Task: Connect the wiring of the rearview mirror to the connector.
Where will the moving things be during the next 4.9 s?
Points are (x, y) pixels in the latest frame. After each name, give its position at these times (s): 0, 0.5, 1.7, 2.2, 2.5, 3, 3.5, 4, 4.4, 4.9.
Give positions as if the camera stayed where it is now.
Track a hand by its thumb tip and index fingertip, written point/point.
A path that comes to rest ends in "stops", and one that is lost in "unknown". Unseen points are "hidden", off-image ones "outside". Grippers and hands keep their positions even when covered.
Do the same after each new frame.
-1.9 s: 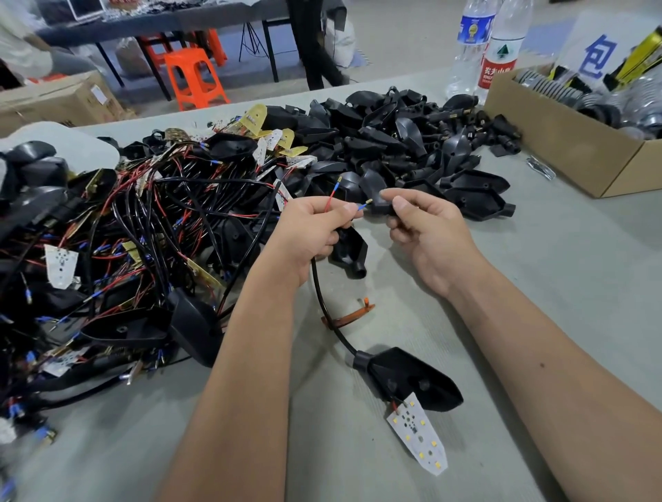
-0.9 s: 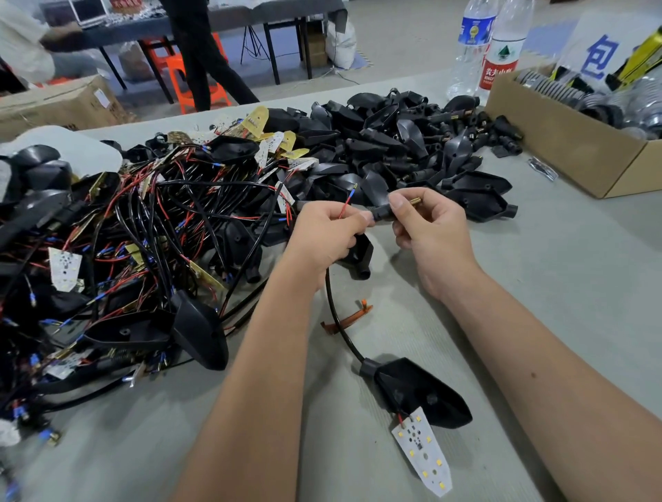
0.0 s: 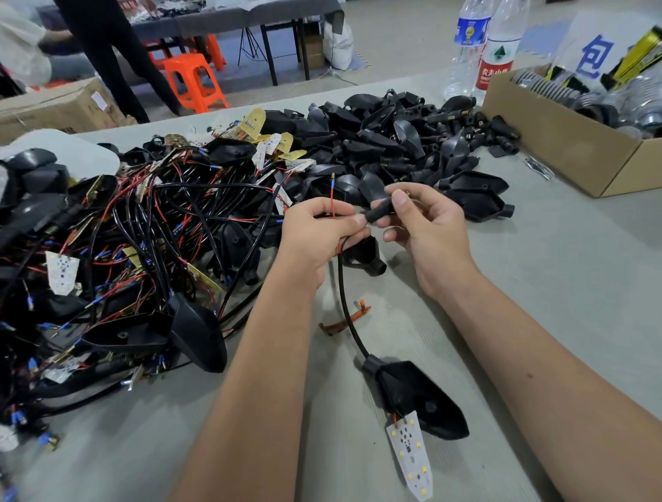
black mirror housing with LED board and cable: (418, 398) (418, 400) (415, 407) (416, 408) (418, 412) (419, 410) (423, 403) stops
black connector stem with brass thread: (380, 211) (381, 212) (393, 208) (406, 207) (410, 205) (409, 204) (406, 202) (406, 202) (405, 202) (398, 202)
left hand: (360, 224)/(352, 216) (360, 225)/(356, 217) (373, 238)/(368, 226) (345, 204)/(358, 197) (375, 223)/(379, 225) (371, 220)/(375, 222) (379, 213)/(385, 217) (383, 220)/(388, 223) (375, 219)/(379, 220) (371, 210)/(374, 210)
right hand: (395, 198)/(386, 194) (397, 196)/(390, 194) (411, 190)/(391, 188) (425, 190)/(409, 193) (428, 192)/(416, 195) (428, 189)/(414, 193) (423, 186)/(410, 190) (424, 184)/(411, 189) (422, 186)/(406, 190) (414, 185)/(400, 189)

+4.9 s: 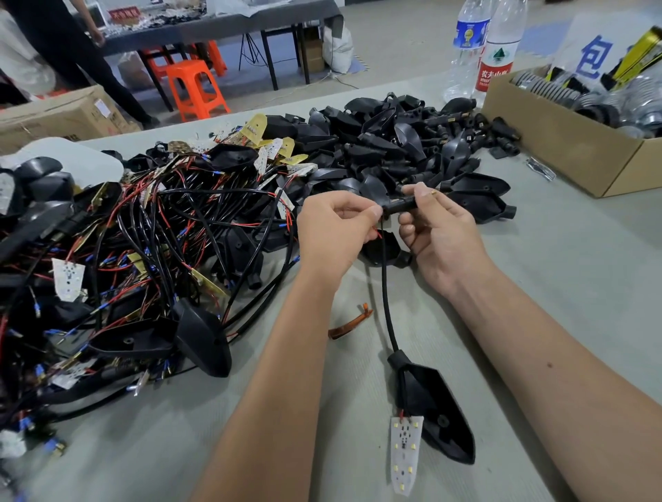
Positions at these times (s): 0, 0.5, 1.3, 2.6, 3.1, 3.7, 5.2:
black mirror housing with LED board and cable: (432, 408) (428, 403) (419, 407) (398, 283) (410, 275) (399, 242) (361, 247)
black connector stem with brass thread: (399, 205) (409, 204) (408, 226) (313, 195) (341, 217) (349, 224) (408, 207)
left hand: (373, 213)/(376, 213) (384, 229)/(391, 225) (397, 237)/(393, 243) (332, 206)/(323, 208) (333, 199)/(337, 208) (318, 223)/(328, 223) (382, 246)/(383, 228)
right hand: (416, 188)/(402, 192) (422, 185)/(410, 191) (432, 178)/(410, 192) (356, 230)/(356, 225) (371, 228)/(365, 220) (357, 236)/(356, 215) (418, 189)/(407, 191)

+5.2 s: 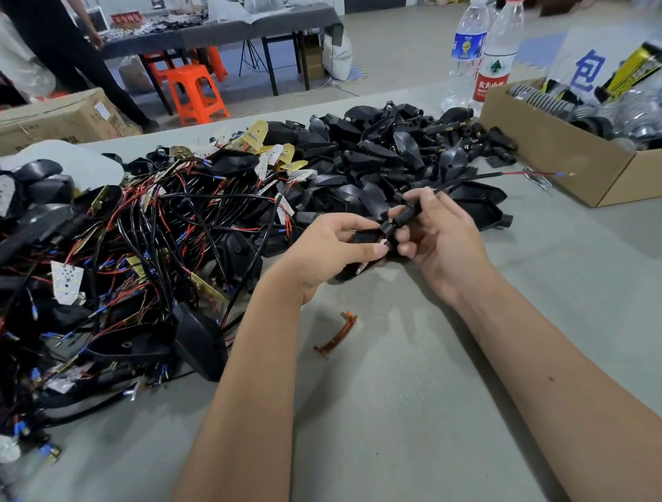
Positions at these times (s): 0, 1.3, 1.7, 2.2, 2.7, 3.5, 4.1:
black mirror housing with LED board and cable: (360, 254) (334, 243) (331, 239) (332, 239) (342, 243) (353, 212) (355, 225)
black connector stem with brass thread: (407, 214) (383, 218) (385, 216) (383, 218) (379, 224) (404, 211) (399, 216)
left hand: (381, 252)/(381, 234) (336, 221)/(354, 233) (339, 210)/(352, 234) (344, 215)/(354, 235) (356, 229)/(361, 232) (359, 220)/(335, 209) (343, 223)/(340, 229)
right hand: (417, 196)/(406, 199) (399, 215)/(386, 203) (399, 211)/(388, 199) (395, 218)/(396, 204) (388, 226)/(385, 208) (390, 218)/(391, 209) (383, 223)/(385, 213)

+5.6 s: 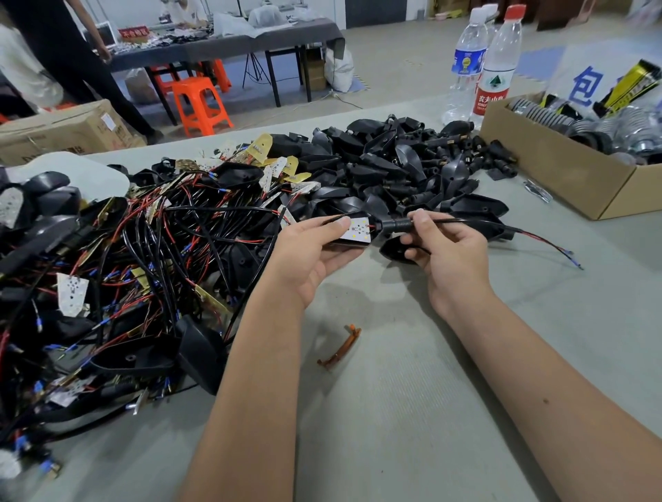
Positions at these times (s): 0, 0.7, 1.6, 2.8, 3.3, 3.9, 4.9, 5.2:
black mirror housing with LED board and cable: (348, 231) (329, 232) (362, 246) (328, 274) (325, 256) (254, 209) outside (7, 217)
black connector stem with brass thread: (396, 225) (373, 222) (388, 237) (361, 259) (360, 256) (284, 228) (62, 242) outside
left hand: (349, 228)/(352, 225) (325, 230)/(329, 227) (379, 248)/(382, 240) (327, 263)/(345, 245) (321, 247)/(324, 234) (230, 200)/(239, 189) outside (70, 234)/(77, 225)
right hand: (415, 214)/(412, 219) (445, 204)/(407, 213) (415, 207)/(382, 246) (469, 208)/(491, 224) (356, 268)/(352, 245) (273, 233)/(285, 254) outside (134, 202)/(138, 204)

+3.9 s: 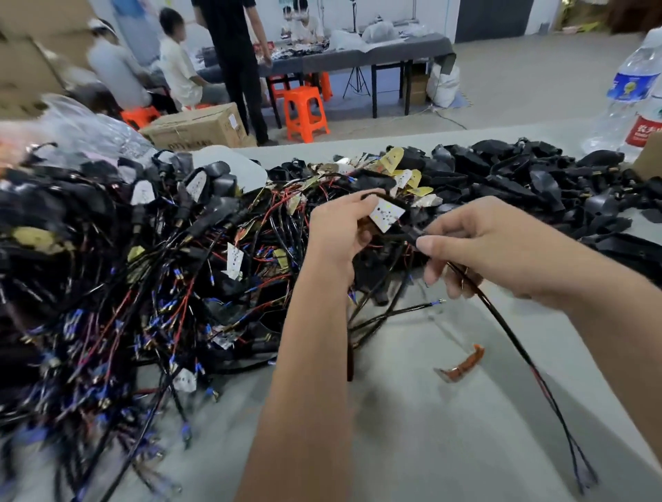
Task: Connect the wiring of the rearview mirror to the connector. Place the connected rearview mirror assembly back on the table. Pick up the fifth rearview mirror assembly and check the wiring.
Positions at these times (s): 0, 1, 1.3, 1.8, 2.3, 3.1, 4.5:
black mirror housing with LED board and cable: (385, 215) (136, 195) (194, 193) stops
black connector stem with brass thread: (416, 237) (233, 218) (186, 214) stops
black mirror housing shell: (374, 181) (374, 181) (374, 181) (370, 181) (421, 208) (508, 251) (453, 263)
LED board with red and black cable: hidden hidden hidden hidden (370, 142) (480, 216) (543, 255)
left hand: (374, 204)/(384, 195) (146, 228)/(133, 225) (246, 214)/(249, 208) (307, 214)/(312, 210) (343, 149)/(350, 163) (503, 281)/(514, 270) (484, 287)/(469, 268)
right hand: (420, 241)/(426, 262) (154, 223)/(150, 198) (290, 195)/(289, 196) (382, 194)/(384, 189) (424, 210)/(427, 223) (489, 253)/(505, 272) (506, 264)/(508, 269)

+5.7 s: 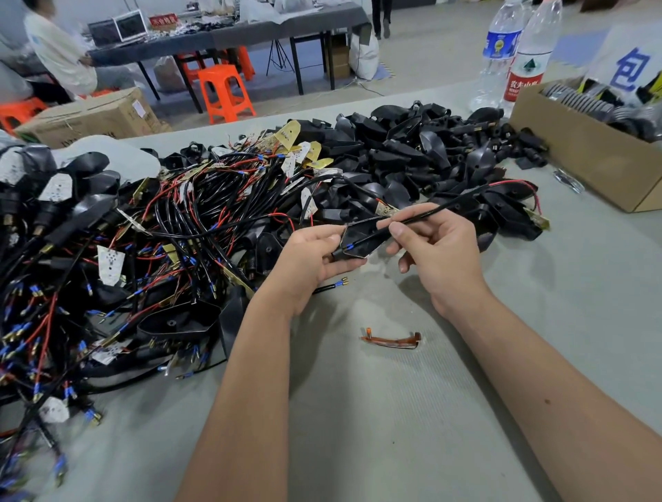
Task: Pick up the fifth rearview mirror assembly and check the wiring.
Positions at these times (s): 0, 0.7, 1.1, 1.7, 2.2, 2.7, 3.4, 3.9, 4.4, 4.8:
black mirror housing shell: (359, 239) (377, 232) (377, 227) (413, 226) (393, 217) (416, 212) (400, 220) (413, 217) (420, 214) (425, 219)
LED board with red and black cable: (455, 201) (451, 197) (431, 192) (473, 199) (446, 196) (424, 212) (419, 220) (410, 213) (413, 211) (416, 215)
left hand: (335, 239)/(358, 234) (360, 235)/(358, 244) (354, 252)/(353, 243) (306, 262)/(310, 267) (361, 251)/(368, 259) (348, 264)/(336, 262) (365, 256)/(369, 262) (361, 248)/(364, 250) (361, 263)/(363, 265) (336, 308)/(349, 290)
right hand: (395, 228)/(394, 224) (384, 229)/(393, 227) (370, 233)/(382, 210) (411, 222)/(412, 207) (384, 238)/(377, 221) (396, 224)/(406, 211) (388, 227)/(397, 206) (400, 216)/(403, 205) (411, 220)/(414, 215) (419, 228)/(426, 209)

